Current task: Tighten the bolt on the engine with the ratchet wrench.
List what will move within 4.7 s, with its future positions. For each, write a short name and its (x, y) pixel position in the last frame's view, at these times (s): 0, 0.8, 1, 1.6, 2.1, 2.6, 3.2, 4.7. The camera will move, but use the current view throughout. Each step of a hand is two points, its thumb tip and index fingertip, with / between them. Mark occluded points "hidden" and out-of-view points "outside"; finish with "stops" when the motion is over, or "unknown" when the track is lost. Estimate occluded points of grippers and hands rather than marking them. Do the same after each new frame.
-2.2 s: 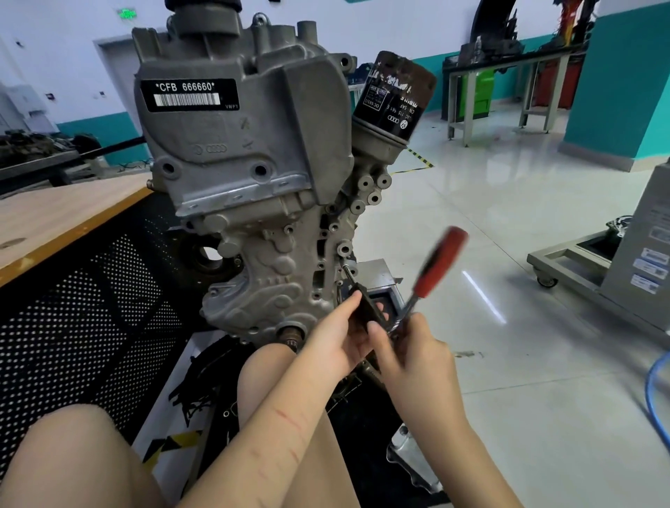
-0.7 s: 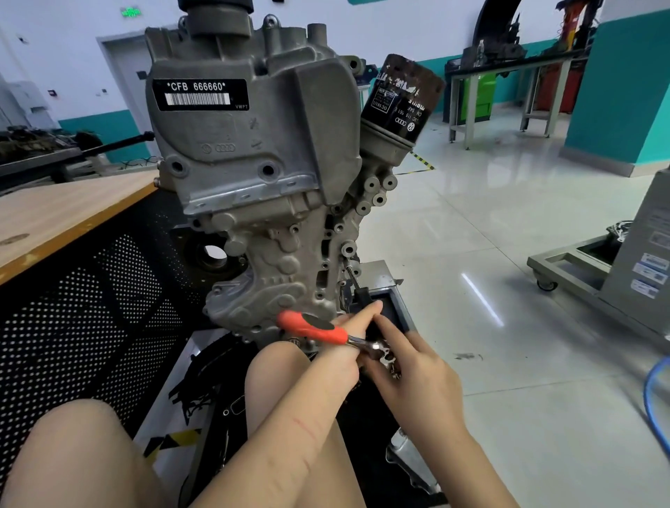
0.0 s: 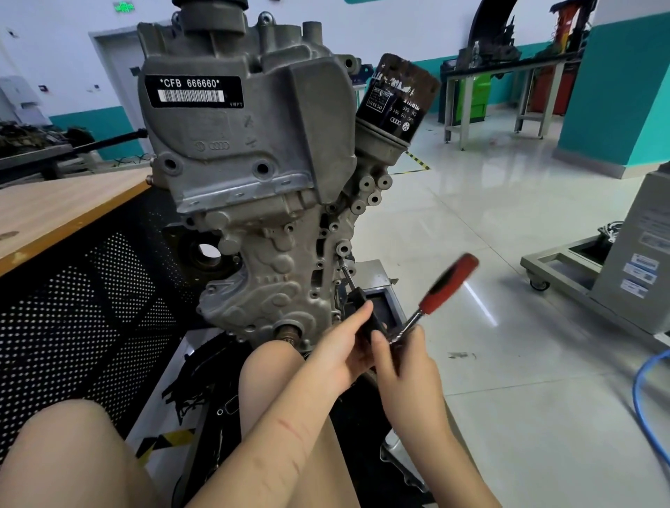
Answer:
red-handled ratchet wrench with black extension: (420, 313) (436, 332) (430, 320) (432, 335) (386, 327) (417, 342) (379, 331) (404, 324)
left hand: (378, 306)/(383, 319) (378, 308)/(387, 321) (382, 307)/(384, 321) (376, 305)/(385, 315) (374, 314)/(373, 326) (358, 308)/(373, 320) (369, 311)/(375, 324) (367, 306)/(380, 326)
right hand: (373, 329)/(384, 335) (391, 325)/(385, 345) (381, 329)/(388, 338) (386, 328)/(373, 340) (359, 339)/(374, 322) (365, 334)/(354, 339) (351, 341)/(369, 328) (363, 331)/(365, 336)

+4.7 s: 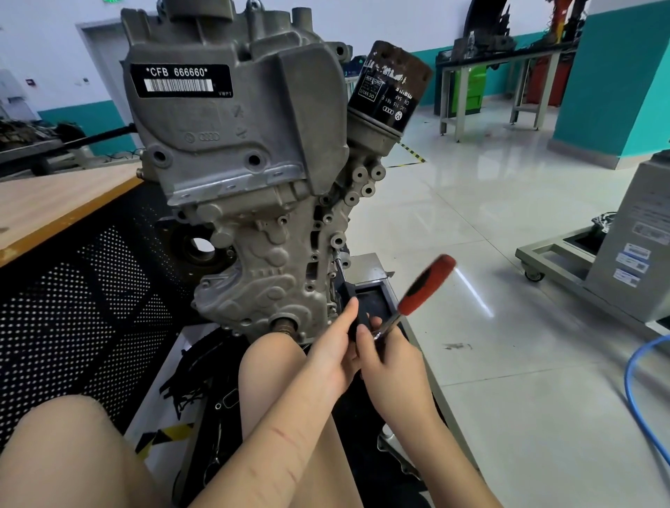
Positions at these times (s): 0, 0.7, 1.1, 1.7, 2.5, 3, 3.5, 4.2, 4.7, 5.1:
red-handled ratchet wrench with black extension: (399, 315) (417, 326) (400, 324) (412, 330) (409, 323) (411, 338) (410, 352) (409, 357) stops
left hand: (362, 298)/(375, 317) (367, 311)/(374, 322) (369, 312)/(369, 321) (367, 314)/(375, 330) (366, 306)/(384, 326) (363, 305)/(379, 332) (364, 312)/(375, 327) (363, 317)/(381, 339) (346, 302)/(367, 320) (329, 251)/(343, 260)
right hand: (357, 322)/(360, 328) (369, 323)/(363, 351) (362, 325)/(360, 348) (369, 322)/(355, 355) (371, 321)/(365, 348) (368, 327)/(353, 336) (367, 329)/(356, 328) (357, 337)/(352, 343) (358, 343)/(349, 353) (357, 348)/(358, 364)

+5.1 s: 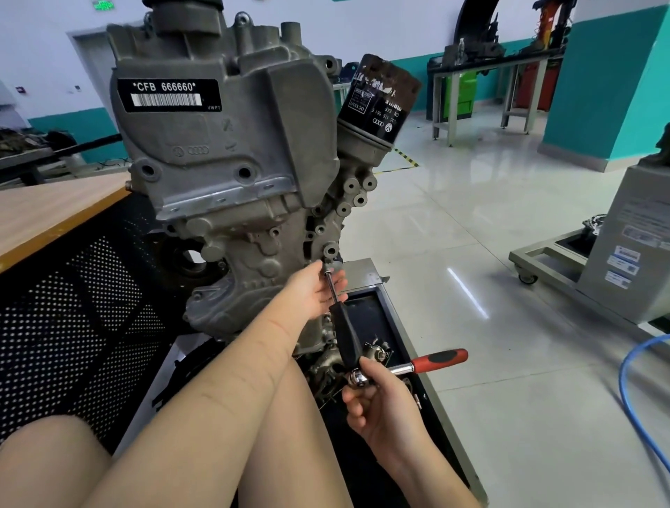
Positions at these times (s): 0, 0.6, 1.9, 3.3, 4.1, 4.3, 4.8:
red-handled ratchet wrench with black extension: (408, 368) (396, 385) (391, 395) (402, 380) (387, 388) (395, 372) (385, 349)
left hand: (322, 261)/(337, 270) (327, 280)/(335, 287) (330, 293)/(337, 301) (333, 293)/(336, 297) (328, 293)/(333, 296) (335, 300)/(349, 313) (350, 324)/(355, 331)
right hand: (352, 361)/(352, 377) (340, 379)/(338, 398) (337, 384)/(334, 400) (352, 353)/(341, 378) (337, 358)/(323, 384) (337, 355)/(330, 379) (343, 357)/(350, 360)

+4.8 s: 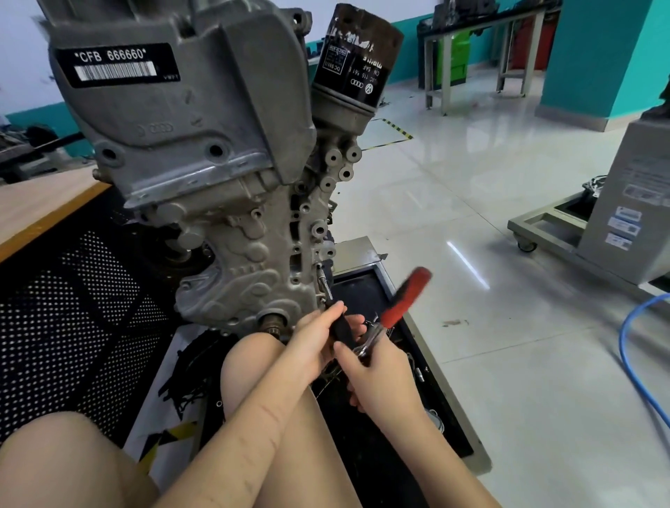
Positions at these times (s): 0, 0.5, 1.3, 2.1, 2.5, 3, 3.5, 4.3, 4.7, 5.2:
red-handled ratchet wrench with black extension: (380, 327) (397, 350) (395, 355) (401, 354) (404, 339) (401, 331) (366, 338) (376, 331) (400, 349) (387, 328)
left hand: (344, 304)/(349, 311) (336, 310)/(359, 321) (341, 319)/(358, 327) (342, 315)/(359, 341) (343, 315)/(359, 340) (343, 313)/(354, 339) (342, 325)/(352, 338) (346, 319)/(353, 334) (330, 315)/(360, 333) (344, 322)/(343, 341)
right hand: (336, 338)/(344, 341) (340, 333)/(330, 345) (345, 328)/(325, 347) (357, 322)/(336, 346) (352, 322)/(338, 353) (342, 329)/(338, 355) (331, 349)/(350, 355) (330, 342)/(343, 350) (350, 328)/(331, 353) (337, 335)/(344, 350)

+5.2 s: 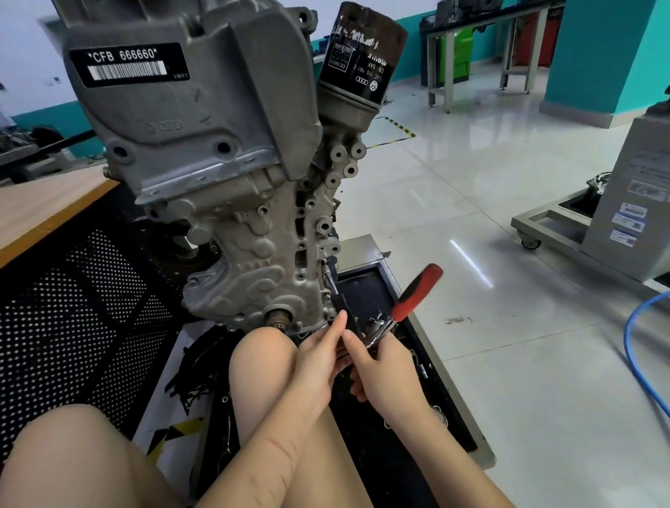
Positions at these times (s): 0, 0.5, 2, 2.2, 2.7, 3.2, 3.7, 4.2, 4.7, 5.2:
red-handled ratchet wrench with black extension: (392, 322) (404, 346) (401, 349) (404, 331) (402, 349) (392, 327) (407, 327) (398, 326) (401, 334) (395, 319)
left hand: (349, 316)/(349, 335) (348, 313)/(354, 337) (352, 315)/(362, 339) (350, 317)/(351, 341) (349, 312)/(367, 338) (354, 321)/(357, 334) (356, 320)/(367, 335) (355, 323)/(368, 335) stops
right hand: (342, 328)/(350, 344) (359, 320)/(341, 349) (359, 318)/(336, 350) (349, 323)/(340, 356) (358, 321)/(341, 354) (342, 333)/(350, 360) (354, 323)/(347, 355) (349, 328)/(347, 353) (358, 320)/(337, 343) (347, 318)/(350, 360)

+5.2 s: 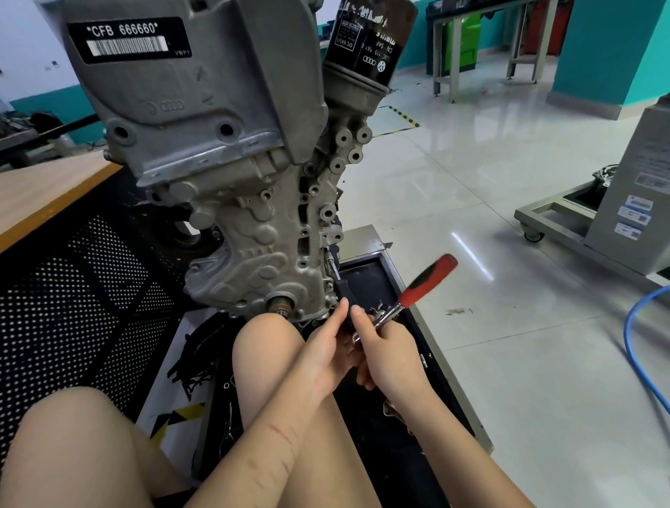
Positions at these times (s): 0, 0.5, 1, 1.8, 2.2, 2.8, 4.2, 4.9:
red-handled ratchet wrench with black extension: (398, 307) (393, 312) (401, 316) (384, 328) (362, 366) (369, 379) (375, 372) (407, 347)
left hand: (351, 300)/(373, 319) (355, 300)/(383, 327) (347, 297)/(371, 322) (328, 258)/(335, 262) (327, 278)/(336, 283) (324, 303)/(331, 308) (337, 306)/(344, 304) (350, 326)/(361, 335)
right hand: (350, 305)/(353, 347) (362, 321)/(358, 347) (356, 317)/(352, 342) (344, 326)/(346, 354) (322, 362)/(333, 377) (331, 390)/(345, 395) (338, 377)/(348, 385) (351, 349)/(351, 361)

